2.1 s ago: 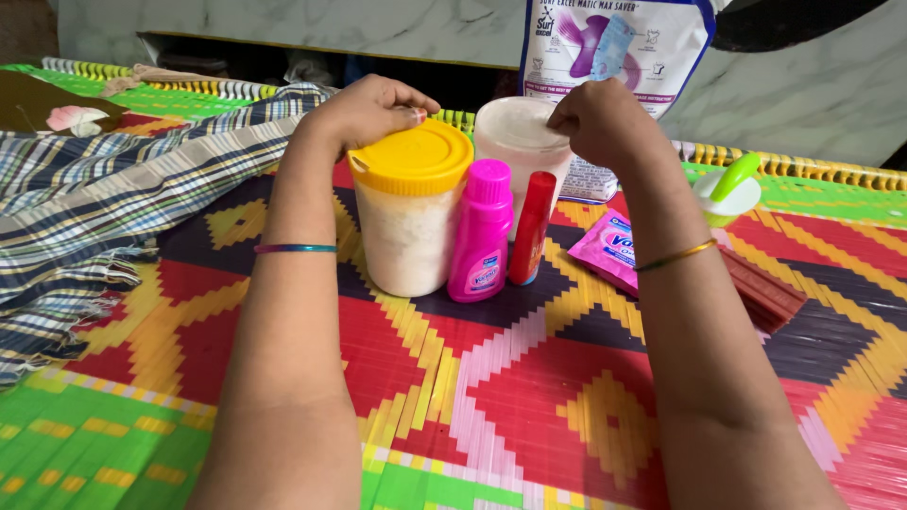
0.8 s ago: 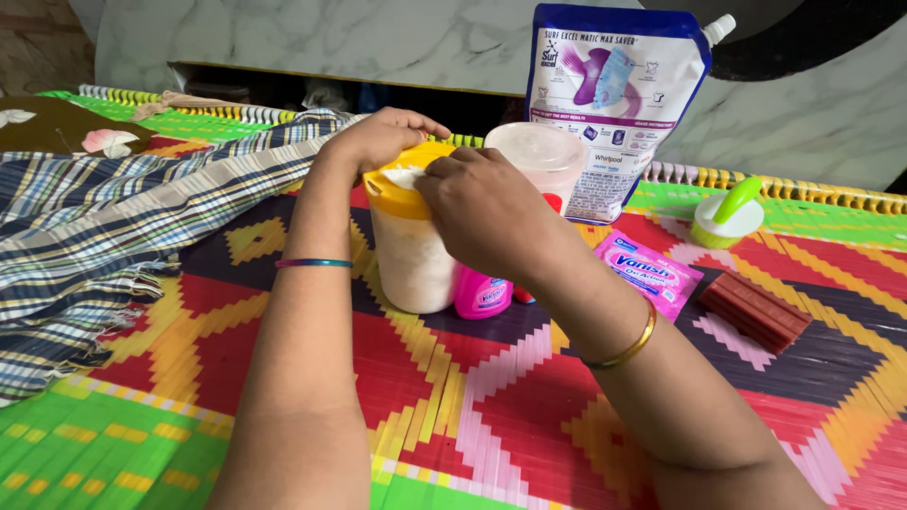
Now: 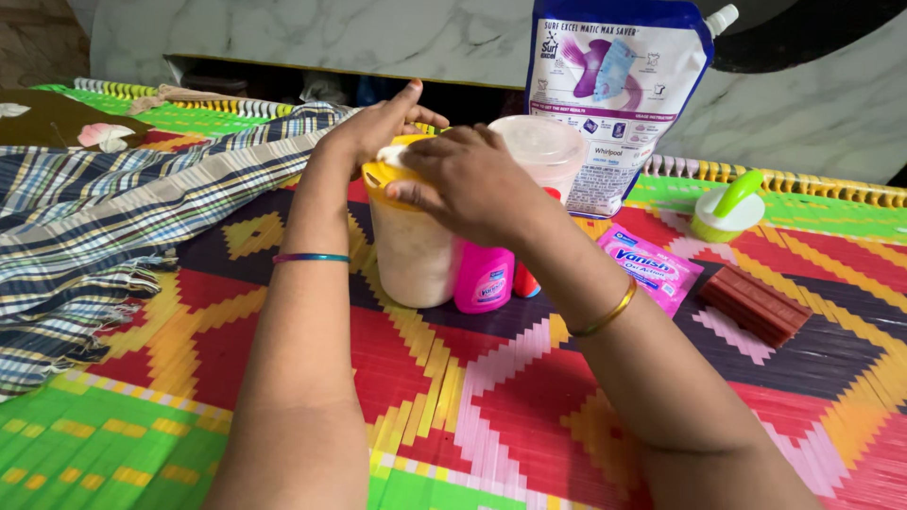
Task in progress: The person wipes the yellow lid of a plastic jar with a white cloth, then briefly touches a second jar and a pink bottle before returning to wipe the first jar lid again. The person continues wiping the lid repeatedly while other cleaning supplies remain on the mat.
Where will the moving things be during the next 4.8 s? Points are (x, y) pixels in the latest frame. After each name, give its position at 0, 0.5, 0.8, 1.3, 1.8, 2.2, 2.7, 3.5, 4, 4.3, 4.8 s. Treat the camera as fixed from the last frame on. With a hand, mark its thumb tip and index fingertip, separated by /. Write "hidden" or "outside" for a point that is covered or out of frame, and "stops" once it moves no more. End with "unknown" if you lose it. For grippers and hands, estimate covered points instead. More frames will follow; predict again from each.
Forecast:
small white cloth: (391, 153) (408, 166) (414, 142) (394, 165) (425, 162) (416, 144) (403, 170) (402, 171) (402, 168) (401, 166) (424, 141)
left hand: (418, 83)/(445, 125) (429, 102)/(446, 126) (425, 96)/(444, 125) (423, 90)/(443, 124) (428, 96)/(445, 129) (425, 92)/(444, 128) stops
right hand: (391, 192)/(399, 160) (401, 190)/(425, 188) (397, 182)/(424, 154) (378, 212)/(408, 178) (391, 209)/(452, 195) (400, 176)/(425, 162) (382, 223)/(426, 195) (393, 209)/(419, 193) (438, 158)/(491, 188) (404, 184)/(422, 196) (438, 147)/(460, 166)

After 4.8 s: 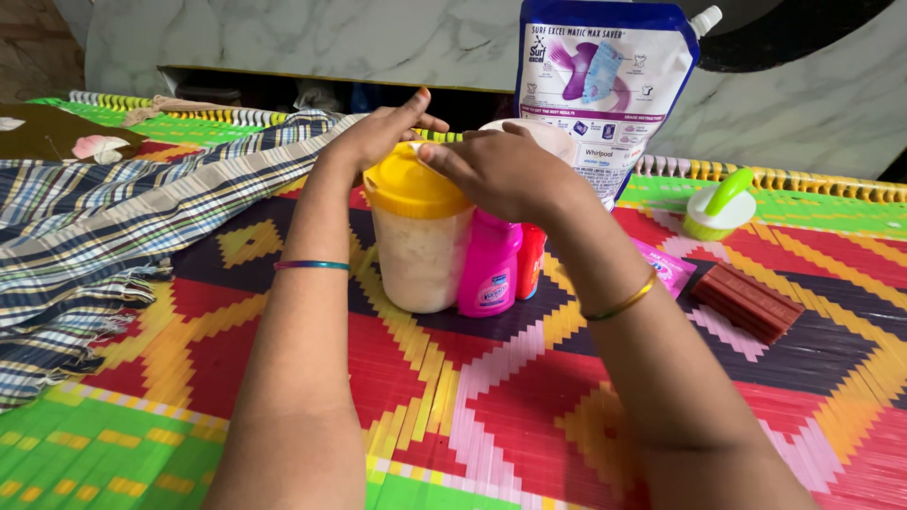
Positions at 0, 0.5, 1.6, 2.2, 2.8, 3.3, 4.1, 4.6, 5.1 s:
small white cloth: (418, 146) (450, 163) (450, 163) (415, 149) (441, 151) hidden hidden hidden hidden
left hand: (423, 94)/(441, 130) (433, 116)/(438, 136) (434, 115)/(438, 135) (417, 92)/(439, 131) (430, 96)/(445, 134) (417, 83)/(448, 131) stops
right hand: (431, 152)/(454, 171) outside/(499, 447) (606, 477)/(551, 441) (414, 176)/(413, 159) (461, 168)/(440, 156) (395, 200)/(391, 173) (461, 179)/(443, 177) (437, 191)/(404, 183) (459, 157)/(441, 150)

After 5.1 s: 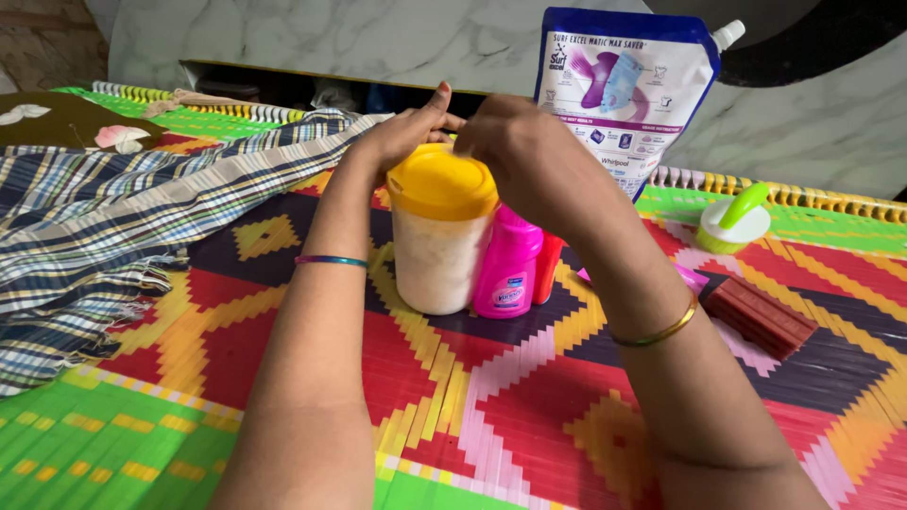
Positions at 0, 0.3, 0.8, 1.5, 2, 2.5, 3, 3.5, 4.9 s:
small white cloth: hidden (459, 156) (442, 179) (474, 161) (453, 162) (429, 164) (449, 166) stops
slim red tube: (547, 268) (547, 268) (547, 268) (547, 268) (547, 268) (547, 268) (556, 248) (585, 235) (580, 259)
left hand: (445, 86)/(466, 131) (446, 86)/(471, 134) (447, 82)/(472, 132) (447, 84)/(473, 134) (443, 79)/(462, 118) (462, 115)/(479, 134) (459, 162)/(483, 130) (459, 159)/(480, 126) (455, 152)/(477, 126)
right hand: (483, 157)/(466, 149) (472, 167)/(467, 160) (480, 185)/(458, 184) (511, 176)/(475, 167) (474, 177)/(428, 161) (463, 168)/(447, 161) (570, 215)/(563, 194) (606, 214)/(602, 199) (587, 170)/(593, 134)

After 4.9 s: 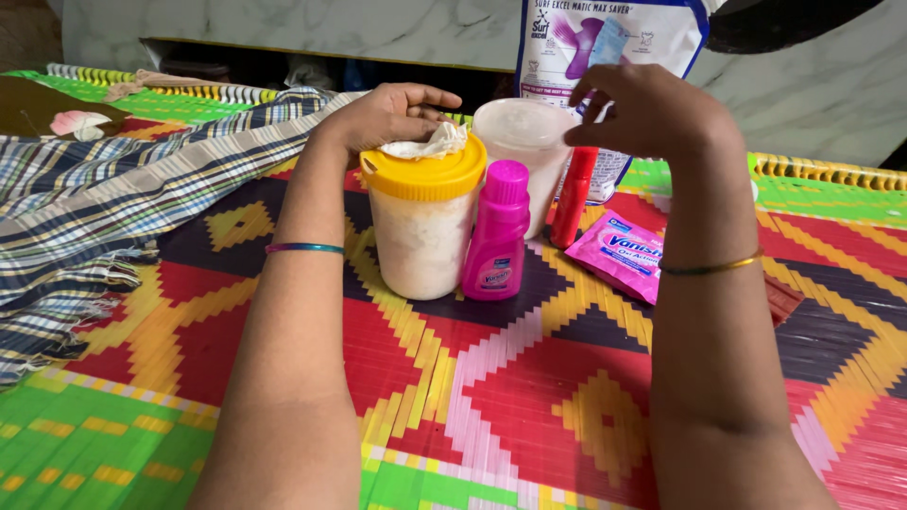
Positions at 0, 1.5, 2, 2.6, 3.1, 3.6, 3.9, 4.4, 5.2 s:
small white cloth: (429, 143) (415, 149) (434, 141) (396, 158) (421, 126) (459, 153) (446, 122) (390, 140) (462, 150)
left hand: (436, 131)/(458, 104) (440, 119)/(451, 117) (413, 58)/(456, 107) (392, 47)/(453, 94) (424, 52)/(475, 96) (392, 47)/(452, 94) (410, 46)/(464, 88) (407, 45)/(456, 75) (399, 49)/(449, 83)
right hand: (571, 145)/(576, 109) (439, 153)/(428, 115) (464, 158)/(450, 146) (440, 175)/(420, 171) (450, 154)/(426, 143) (488, 156)/(468, 156) (477, 139)/(452, 127) (430, 167)/(392, 160) (496, 149)/(474, 151)

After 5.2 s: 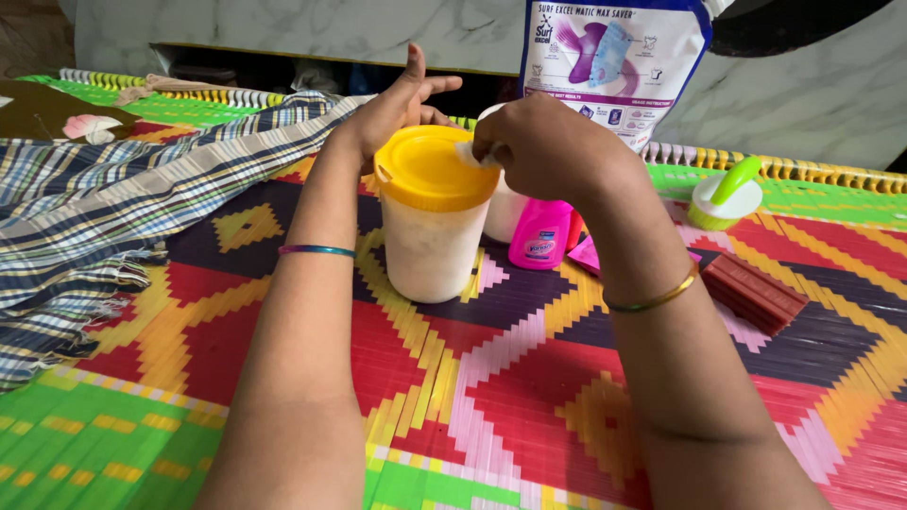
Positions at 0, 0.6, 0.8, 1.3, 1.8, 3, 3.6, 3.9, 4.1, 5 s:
small white cloth: (469, 152) (392, 184) (391, 181) (386, 151) hidden (462, 150) (438, 158) (465, 111) (456, 148) (406, 146)
right hand: (503, 151)/(481, 153) (425, 180)/(396, 171) (415, 175)/(396, 170) (444, 152)/(389, 147) (438, 146)/(401, 133) (490, 148)/(454, 145) (460, 160)/(428, 154) (500, 122)/(464, 111) (483, 151)/(463, 146) (455, 158)/(409, 146)

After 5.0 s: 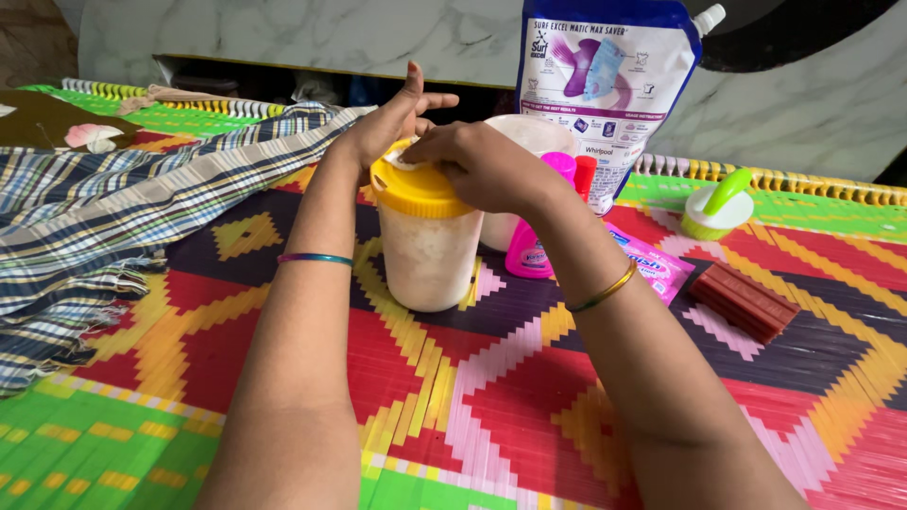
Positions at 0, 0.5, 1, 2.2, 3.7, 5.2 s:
small white cloth: (401, 157) (417, 186) (447, 185) (392, 175) (441, 175) (409, 171)
left hand: (408, 67)/(454, 101) (410, 68)/(458, 105) (413, 68)/(463, 105) (353, 97)/(389, 115) (414, 135)/(393, 87) (407, 156)/(409, 148)
right hand: (450, 168)/(405, 157) (451, 179)/(429, 175) (474, 176)/(456, 175) (434, 176)/(399, 169) (478, 176)/(452, 171) (428, 176)/(416, 165)

